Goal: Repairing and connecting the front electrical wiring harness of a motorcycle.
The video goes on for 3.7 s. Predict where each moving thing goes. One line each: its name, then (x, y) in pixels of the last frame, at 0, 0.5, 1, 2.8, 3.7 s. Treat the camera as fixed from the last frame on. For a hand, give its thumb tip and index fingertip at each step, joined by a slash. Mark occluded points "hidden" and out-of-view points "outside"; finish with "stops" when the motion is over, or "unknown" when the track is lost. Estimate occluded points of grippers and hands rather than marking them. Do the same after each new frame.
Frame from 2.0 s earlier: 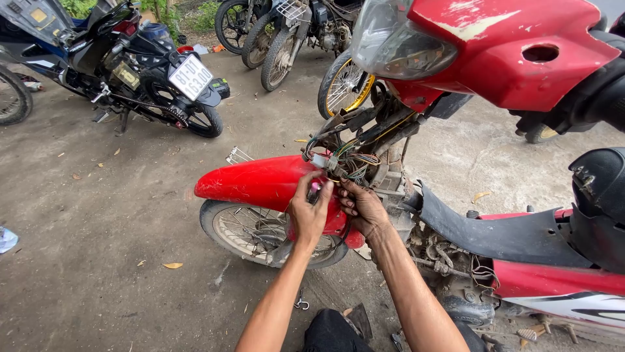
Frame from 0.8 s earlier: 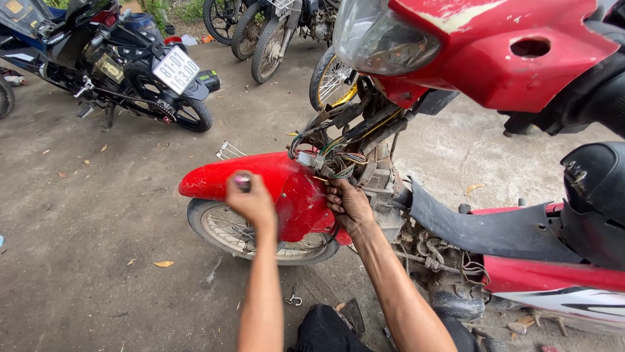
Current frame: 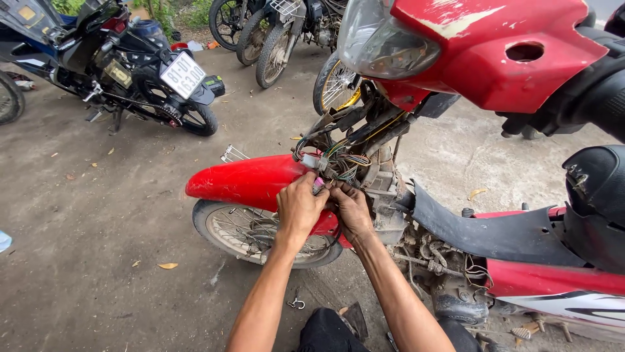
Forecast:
pink cigarette lighter: (318, 184) (274, 186) (304, 186) hidden hidden
yellow harness wire: (333, 186) (329, 189) (327, 189) (327, 191) (346, 178)
left hand: (325, 190)/(317, 184) (286, 185)/(283, 182) (320, 190)/(322, 188) unknown
right hand: (326, 186)/(325, 186) (332, 188)/(330, 186) (330, 187)/(330, 189) (333, 197)/(336, 191) (350, 174)/(347, 168)

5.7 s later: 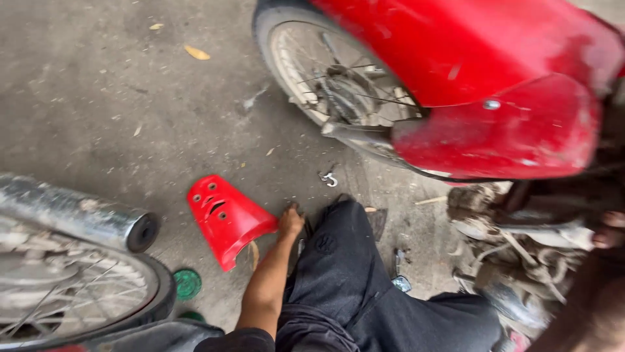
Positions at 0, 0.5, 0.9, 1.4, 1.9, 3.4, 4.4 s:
pink cigarette lighter: hidden (296, 234) (296, 234) (291, 236) (426, 227) hidden hidden
left hand: (304, 214)/(298, 207) (262, 236)/(257, 235) (270, 231)/(266, 230) (299, 242)/(288, 227) (453, 223)/(460, 201) unknown

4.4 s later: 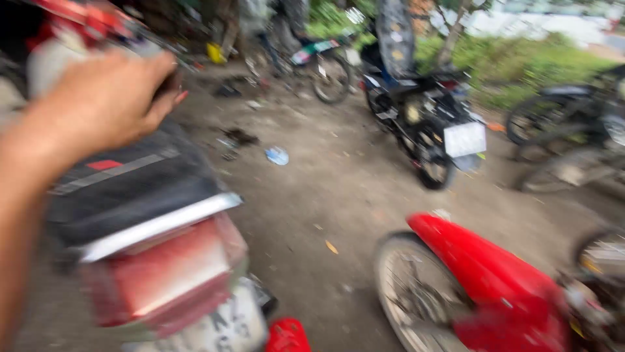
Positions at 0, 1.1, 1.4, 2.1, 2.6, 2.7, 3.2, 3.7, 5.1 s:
red heat-shrink tube: (181, 97) outside outside outside outside outside outside outside hidden
left hand: (170, 103)/(157, 100) outside outside outside outside outside outside outside outside
right hand: (505, 255)/(514, 259) outside outside outside outside outside outside outside outside

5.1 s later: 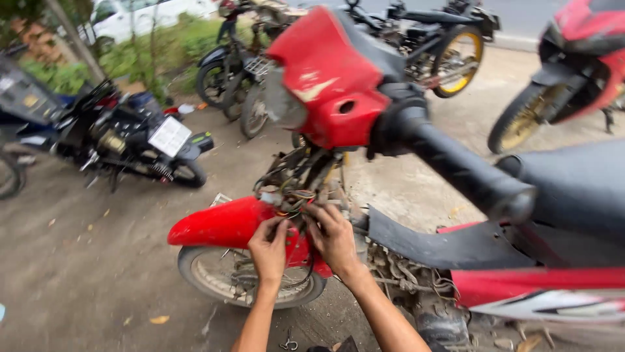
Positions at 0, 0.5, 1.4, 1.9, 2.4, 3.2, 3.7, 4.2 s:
left hand: (283, 222)/(282, 220) (288, 232)/(292, 225) (284, 225)/(281, 213) (283, 228)/(284, 220) (290, 224)/(288, 229) (290, 228)/(293, 231) stops
right hand: (304, 218)/(301, 206) (300, 230)/(298, 218) (295, 226)/(288, 213) stops

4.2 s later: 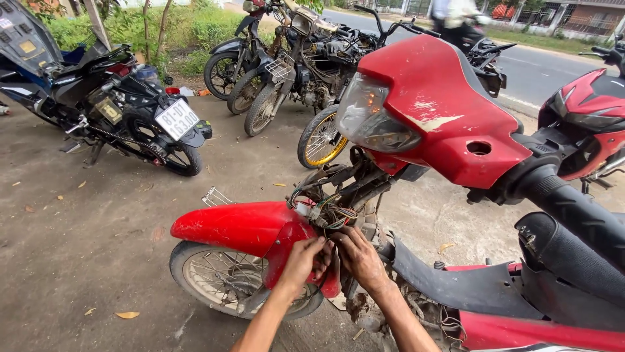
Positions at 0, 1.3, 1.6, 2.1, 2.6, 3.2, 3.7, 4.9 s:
left hand: (323, 241)/(330, 253) (317, 238)/(313, 232) (325, 241)/(322, 233) (319, 241)/(325, 238) (317, 238)/(320, 236) stops
right hand: (336, 246)/(331, 236) (334, 243)/(329, 234) (335, 242)/(334, 234) (354, 238)/(345, 237) (352, 244)/(339, 240) (345, 244)/(336, 237) (337, 243)/(329, 238) (342, 244)/(335, 240)

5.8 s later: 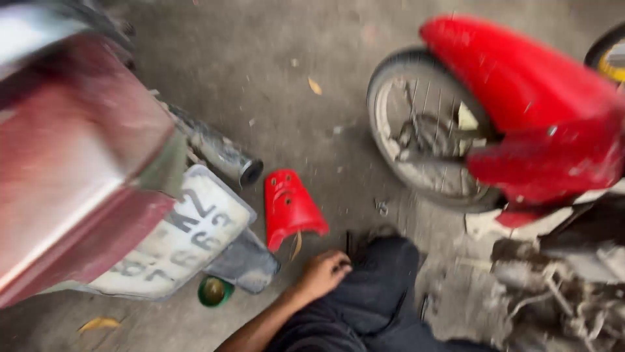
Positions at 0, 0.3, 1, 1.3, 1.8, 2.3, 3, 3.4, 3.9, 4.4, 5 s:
pink cigarette lighter: hidden (337, 287) (339, 293) (366, 229) (612, 216) (620, 216) (617, 210) (624, 220) outside outside outside
left hand: (347, 270)/(346, 265) (294, 286)/(287, 284) (342, 292)/(341, 288) (371, 238)/(368, 227) (616, 196)/outside (613, 206)/(621, 226) (594, 197)/(613, 212) (602, 203)/(624, 213) (607, 203)/outside (611, 208)/outside (608, 198)/(624, 215)

